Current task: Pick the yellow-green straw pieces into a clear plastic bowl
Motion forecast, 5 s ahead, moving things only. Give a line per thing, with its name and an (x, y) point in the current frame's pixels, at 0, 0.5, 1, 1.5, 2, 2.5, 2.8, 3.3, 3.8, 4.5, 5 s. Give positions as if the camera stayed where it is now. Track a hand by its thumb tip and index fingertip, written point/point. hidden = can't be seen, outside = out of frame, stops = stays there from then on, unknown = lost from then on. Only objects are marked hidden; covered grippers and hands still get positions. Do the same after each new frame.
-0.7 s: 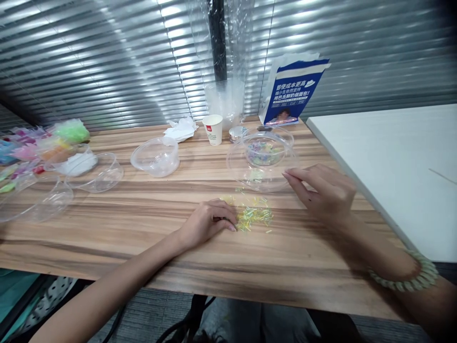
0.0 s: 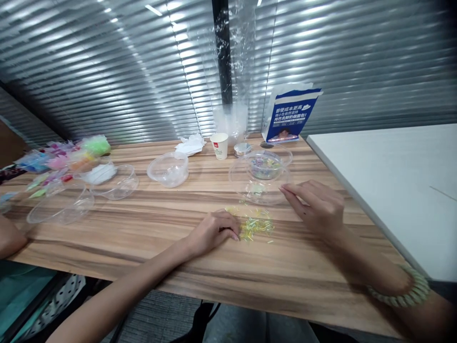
clear plastic bowl: (260, 182) (257, 182) (255, 183) (258, 184) (254, 191) (255, 192) (257, 190) (256, 187) (264, 177) (263, 178) (260, 182)
left hand: (240, 234)/(238, 241) (239, 237)/(239, 245) (238, 206)/(240, 213) (257, 192)/(261, 198) (255, 193)/(255, 197) (250, 194)/(254, 199) (250, 194)/(257, 197) (253, 191)/(264, 188) (236, 211)/(241, 215) (243, 216)/(239, 216) (252, 190)/(258, 191)
right hand: (284, 190)/(284, 191) (283, 193)/(280, 193) (281, 194)/(278, 194) (283, 195)/(281, 195) (276, 204)/(274, 206) (278, 201)/(277, 203) (281, 199)/(280, 200) (280, 198)/(279, 199) (290, 188)/(288, 190) (289, 188)/(286, 191) (285, 192)/(284, 194)

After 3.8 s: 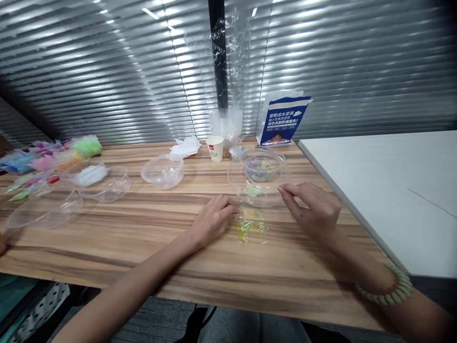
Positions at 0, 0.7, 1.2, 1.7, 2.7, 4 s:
clear plastic bowl: (258, 179) (258, 179) (254, 184) (258, 181) (268, 169) (265, 172)
left hand: (231, 213)/(236, 217) (238, 217)/(234, 218) (247, 191)/(253, 193) (239, 195)/(247, 194) (236, 202)/(239, 198) (235, 200)/(235, 204)
right hand: (283, 190)/(281, 191) (282, 190)/(279, 192) (279, 194)/(277, 196) (284, 190)/(283, 192) (292, 183)/(290, 184) (288, 185)/(286, 187)

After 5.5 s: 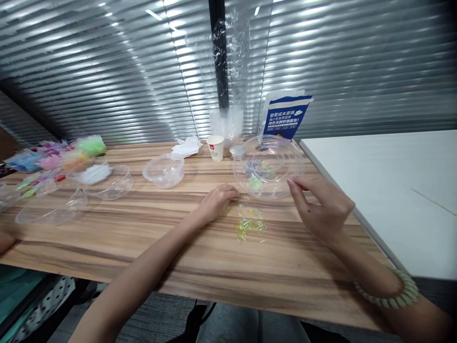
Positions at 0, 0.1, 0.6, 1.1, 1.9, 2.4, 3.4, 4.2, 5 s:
clear plastic bowl: (268, 168) (265, 170) (263, 173) (262, 173) (262, 174) (260, 176) (263, 172) (256, 182) (263, 172)
left hand: (237, 200)/(242, 202) (237, 200)/(243, 201) (234, 199)/(239, 201) (233, 198)/(237, 200) (231, 199)/(238, 198) (233, 199)/(240, 199) (231, 195)/(242, 194) (238, 196)/(249, 195) (242, 203)/(243, 205)
right hand: (292, 183)/(289, 184) (289, 185)/(287, 186) (287, 186)/(285, 187) (286, 187)/(285, 189) (284, 188)/(284, 190) (284, 188)/(283, 189) (287, 186)/(285, 186) (281, 190)/(278, 191) (288, 184)/(285, 185)

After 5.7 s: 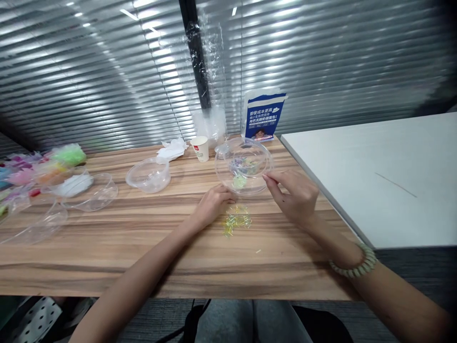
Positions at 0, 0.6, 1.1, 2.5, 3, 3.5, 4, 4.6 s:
clear plastic bowl: (244, 168) (245, 165) (242, 168) (226, 190) stops
left hand: (234, 200)/(236, 203) (227, 201)/(232, 205) (231, 211)/(233, 215) (228, 197)/(230, 196) (228, 198)/(233, 197) (230, 202)/(231, 202) stops
right hand: (266, 179)/(265, 179) (270, 176)/(267, 177) (270, 177)/(268, 178) (251, 196)/(249, 197) stops

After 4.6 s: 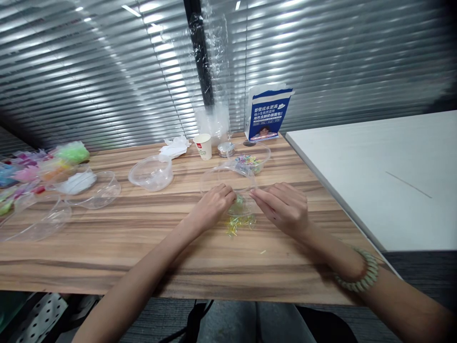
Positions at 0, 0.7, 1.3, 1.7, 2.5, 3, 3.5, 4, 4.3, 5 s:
clear plastic bowl: (228, 190) (229, 190) (229, 190) (229, 191) (236, 181) (244, 174) stops
left hand: (235, 201)/(232, 203) (235, 204)/(236, 208) (231, 205)/(234, 210) (228, 205)/(231, 210) (231, 191)/(221, 189) (207, 201)/(203, 198) (211, 200)/(211, 200) (223, 186)/(233, 179) (227, 193)/(240, 179) (227, 194)/(232, 190)
right hand: (255, 196)/(253, 197) (256, 195)/(253, 196) (255, 196)/(252, 197) (255, 197)/(252, 199) (262, 187)/(260, 188) (271, 181)/(269, 183) (271, 181)/(270, 182) (268, 184)/(267, 185) stops

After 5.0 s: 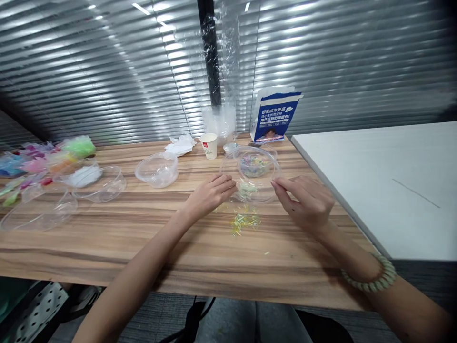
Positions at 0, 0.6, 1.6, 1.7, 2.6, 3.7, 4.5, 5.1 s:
clear plastic bowl: (250, 176) (247, 181) (266, 162) (267, 161) (267, 161) (287, 184) stops
left hand: (232, 193)/(237, 189) (237, 201)/(236, 201) (228, 192)/(229, 180) (233, 199)/(235, 186) (255, 228)/(254, 228) (239, 230)/(243, 215) (234, 223)/(236, 222) (231, 220)/(234, 222)
right hand: (276, 185)/(273, 186) (274, 186)/(272, 187) (293, 172)/(289, 173) (293, 171)/(290, 171) (293, 172)/(289, 173) (307, 169)/(305, 177) (243, 221)/(239, 225) (248, 224)/(240, 225)

